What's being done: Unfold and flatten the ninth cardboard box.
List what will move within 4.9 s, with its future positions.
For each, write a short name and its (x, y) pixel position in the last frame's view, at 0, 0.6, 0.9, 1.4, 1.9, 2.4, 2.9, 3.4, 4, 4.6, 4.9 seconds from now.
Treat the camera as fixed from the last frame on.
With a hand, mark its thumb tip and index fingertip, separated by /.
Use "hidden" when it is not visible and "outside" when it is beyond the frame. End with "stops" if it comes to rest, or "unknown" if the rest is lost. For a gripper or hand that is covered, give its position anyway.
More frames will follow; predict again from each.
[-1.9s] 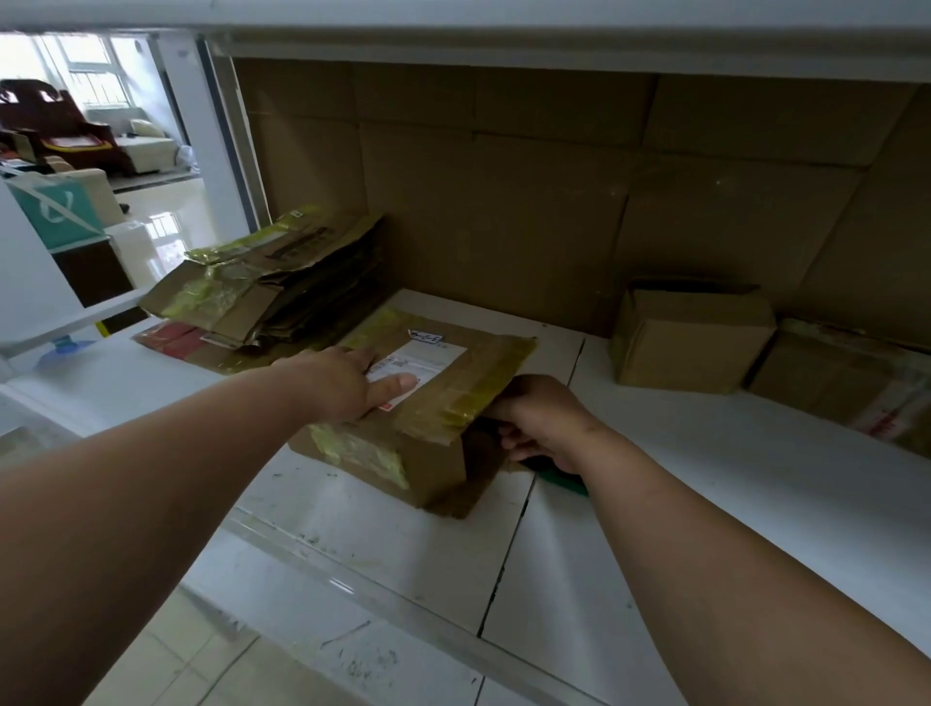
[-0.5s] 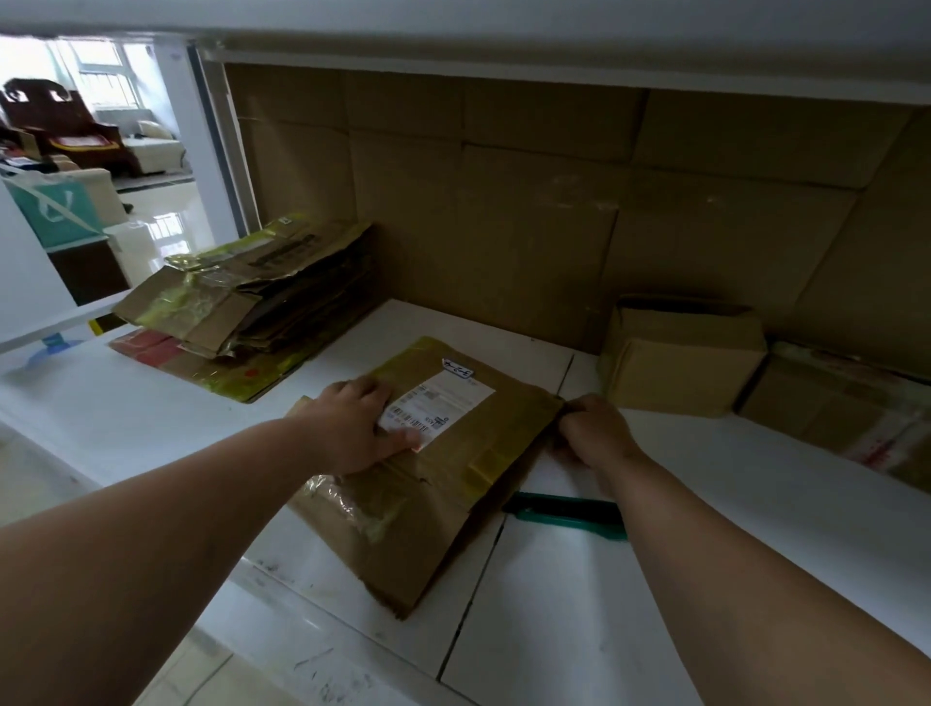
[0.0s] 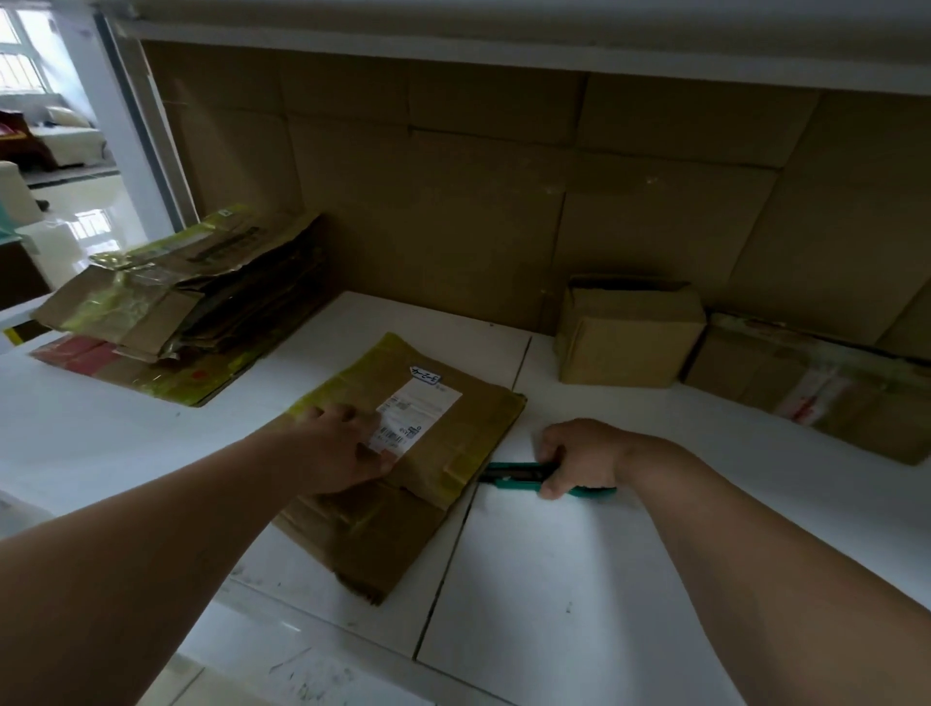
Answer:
cardboard box with white shipping label: (400, 459) (391, 467) (393, 465) (402, 473) (404, 485) (414, 484) (412, 483) (410, 479) (409, 481) (396, 486) (375, 458)
green utility knife: (547, 477) (571, 456) (610, 460) (637, 468) stops
left hand: (391, 463)/(376, 409) (387, 485)/(385, 426) (393, 476)/(389, 423) (377, 475)/(367, 424) (382, 460)/(375, 420) (399, 432)/(380, 389) (396, 434)/(380, 384) (402, 475)/(392, 416) (387, 492)/(366, 435) (321, 478)/(309, 472) (298, 446)/(301, 421)
right hand: (537, 497)/(542, 472) (520, 457)/(542, 431) (572, 433)/(586, 412) (409, 461)/(442, 404) (411, 460)/(446, 414) (433, 418)/(462, 389) (423, 431)/(463, 392) (421, 458)/(464, 414) (398, 509)/(447, 450) (394, 518)/(444, 455) (457, 470)/(510, 437)

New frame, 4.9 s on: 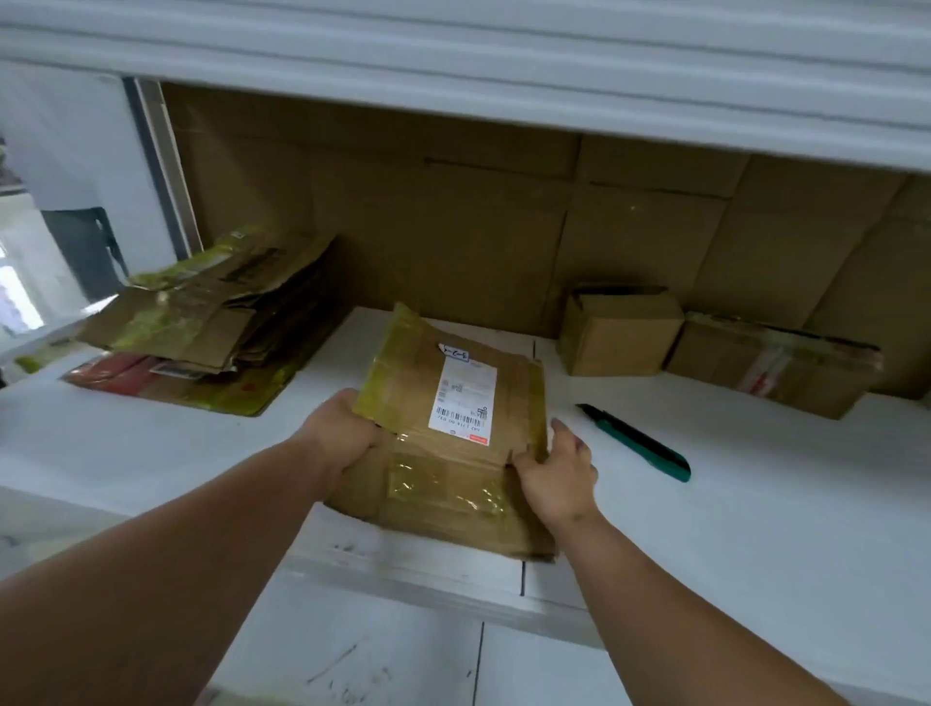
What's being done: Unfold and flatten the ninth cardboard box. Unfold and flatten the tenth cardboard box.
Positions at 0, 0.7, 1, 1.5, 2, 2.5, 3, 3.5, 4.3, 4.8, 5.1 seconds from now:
cardboard box with white shipping label: (448, 441) (255, 387) (253, 329) (207, 237) (178, 240) (157, 252) (179, 266) (182, 264) (336, 257) stops
left hand: (386, 434)/(387, 412) (217, 387)/(221, 366) (211, 342)/(198, 322) (115, 276)/(94, 238) (115, 291)/(115, 267) (149, 294)/(137, 291) (196, 312)/(157, 293) (208, 313)/(165, 283) (386, 325)/(399, 332) (527, 366)/(529, 377) (538, 359)/(543, 369)
right hand: (517, 446)/(551, 417) (376, 423)/(379, 409) (364, 361)/(372, 343) (301, 254)/(311, 247) (242, 259)/(307, 241) (235, 271)/(272, 257) (220, 330)/(244, 304) (224, 329)/(247, 303) (476, 405)/(478, 392) (620, 443)/(609, 441) (632, 416)/(620, 411)

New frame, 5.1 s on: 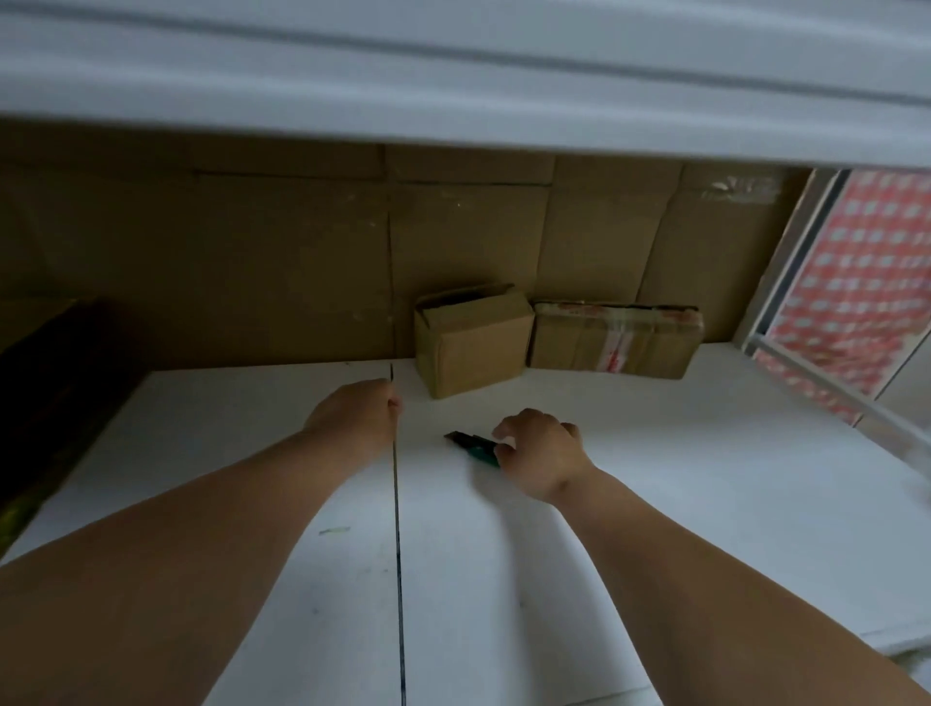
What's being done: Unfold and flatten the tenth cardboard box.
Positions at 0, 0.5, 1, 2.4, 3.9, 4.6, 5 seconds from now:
small plain cardboard box with yellowish tape: (473, 342) (473, 342) (475, 341) (305, 434) (285, 465) (288, 530) (285, 536)
left hand: (387, 399)/(397, 408) (422, 372)/(401, 343) (429, 362)/(427, 362) (241, 474)/(209, 400) (72, 404)/(132, 474) (306, 522)/(289, 473) (342, 569)/(302, 476)
right hand: (503, 438)/(492, 432) (513, 386)/(513, 361) (518, 336)/(534, 308) (385, 425)/(363, 393) (369, 441)/(370, 438) (442, 472)/(435, 458) (499, 510)/(504, 456)

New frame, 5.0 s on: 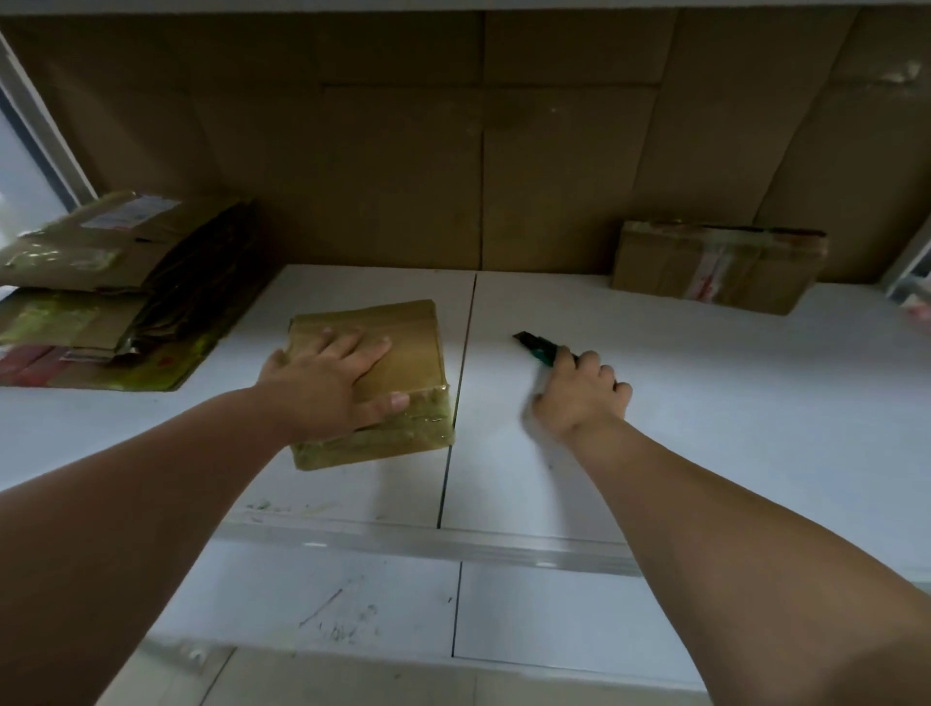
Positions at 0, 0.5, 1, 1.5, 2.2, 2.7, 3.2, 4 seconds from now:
green utility knife: (564, 362) (559, 384) (526, 404) (540, 421) (535, 405) (542, 408) (549, 415) (561, 395)
left hand: (404, 397)/(385, 338) (402, 396)/(382, 337) (402, 387)/(378, 337) (414, 378)/(382, 331) (411, 378)/(382, 333) (408, 379)/(382, 332) (406, 380)/(381, 335) (427, 365)/(372, 333)
right hand: (548, 399)/(562, 357) (557, 394)/(570, 371) (498, 395)/(494, 394) (502, 407)/(509, 411) (500, 403)/(497, 402) (503, 406)/(502, 405) (515, 416)/(505, 419) (515, 382)/(515, 390)

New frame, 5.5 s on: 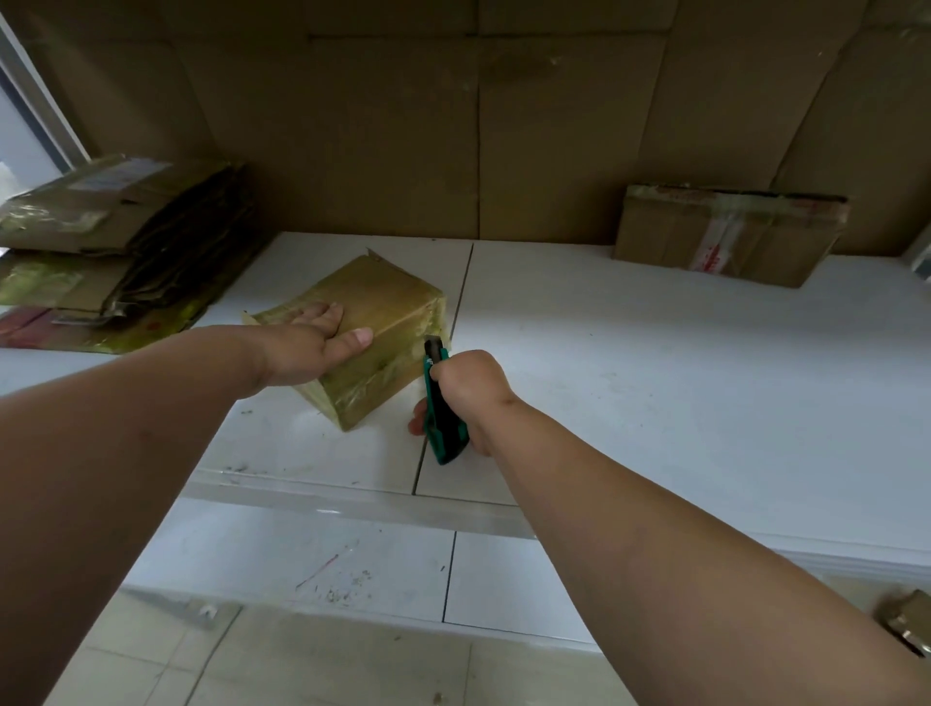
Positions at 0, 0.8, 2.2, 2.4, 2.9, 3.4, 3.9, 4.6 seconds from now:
green utility knife: (442, 403) (416, 443) (436, 455) (454, 453) (443, 402) (435, 399) (429, 399) (428, 404)
left hand: (375, 333)/(341, 307) (371, 333)/(343, 309) (367, 343)/(355, 309) (368, 328)/(355, 305) (358, 340)/(350, 310) stops
right hand: (443, 379)/(435, 378) (405, 410)/(401, 416) (413, 421)/(408, 433) (428, 423)/(423, 439) (429, 381)/(415, 379) (422, 378)/(413, 376) (426, 391)/(430, 391) (425, 396)/(429, 417)

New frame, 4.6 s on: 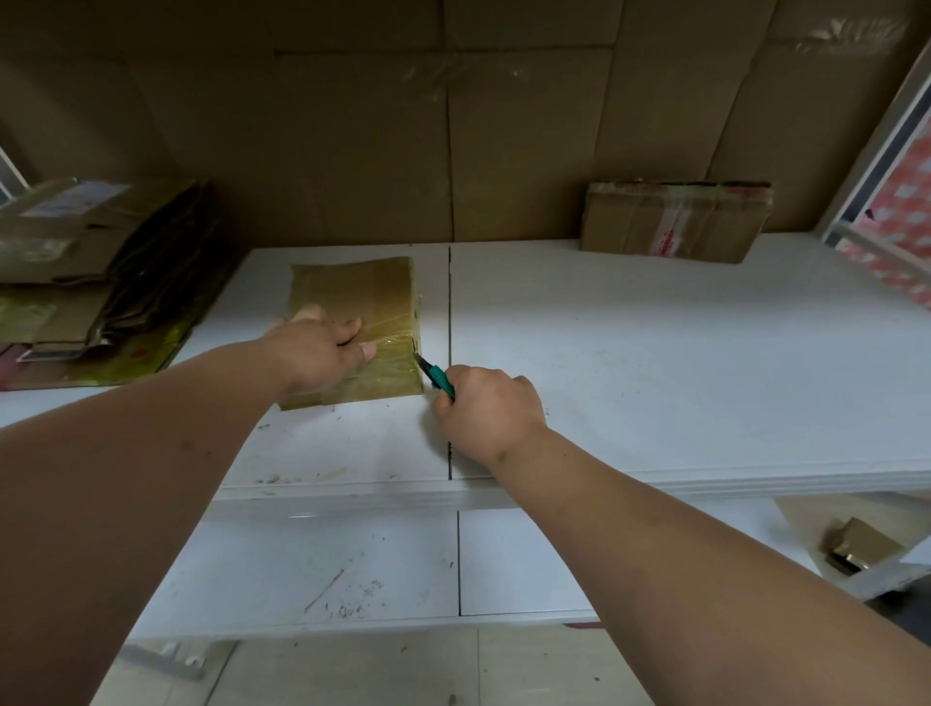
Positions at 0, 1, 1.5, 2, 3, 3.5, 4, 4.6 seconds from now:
right hand: (447, 386)/(454, 405) (452, 387)/(457, 398) (449, 388)/(454, 398) (447, 386)/(452, 397) (444, 389)/(449, 401) (451, 383)/(461, 395) (443, 383)/(452, 395) (452, 405)/(453, 412)

